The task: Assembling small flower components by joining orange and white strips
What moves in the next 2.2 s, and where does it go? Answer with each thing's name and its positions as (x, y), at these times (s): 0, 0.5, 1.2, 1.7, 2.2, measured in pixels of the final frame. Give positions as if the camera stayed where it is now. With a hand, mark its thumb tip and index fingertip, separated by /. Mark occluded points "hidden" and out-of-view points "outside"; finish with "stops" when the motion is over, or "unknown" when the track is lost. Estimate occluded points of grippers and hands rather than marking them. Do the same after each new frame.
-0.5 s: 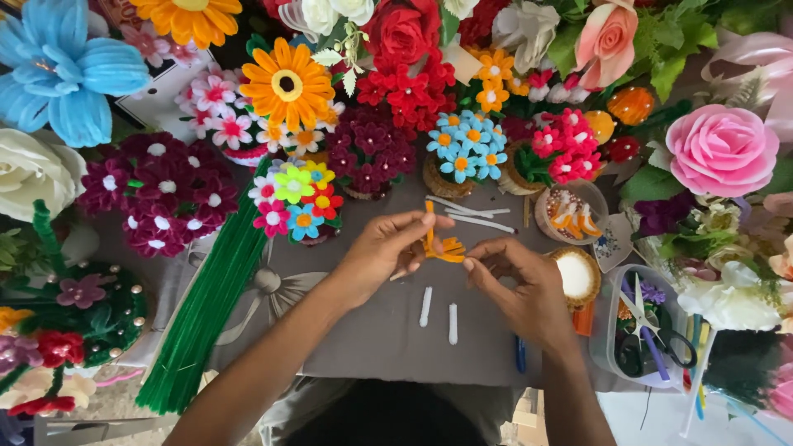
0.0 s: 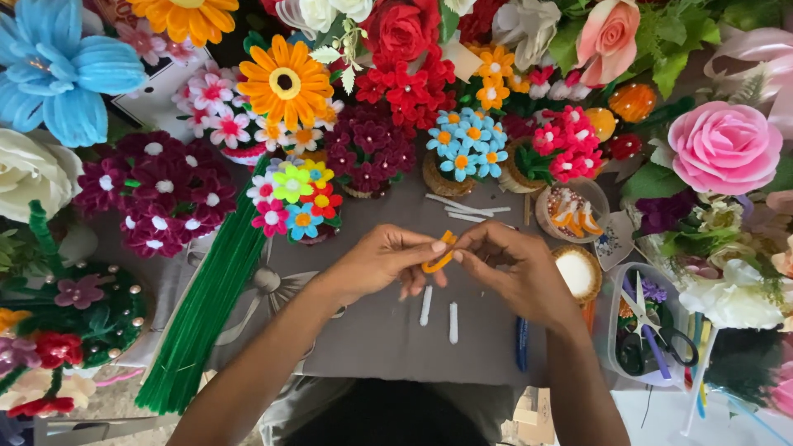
orange pipe cleaner piece: (441, 255) (447, 248) (447, 246) (448, 238) (452, 239)
left hand: (446, 249)/(458, 253) (447, 266)/(456, 260) (441, 259)/(453, 255) (440, 244)/(450, 242) (444, 249)/(454, 250)
right hand: (462, 257)/(457, 253) (459, 257)/(459, 261) (454, 248)/(454, 250) (463, 241)/(461, 237) (461, 243)/(460, 242)

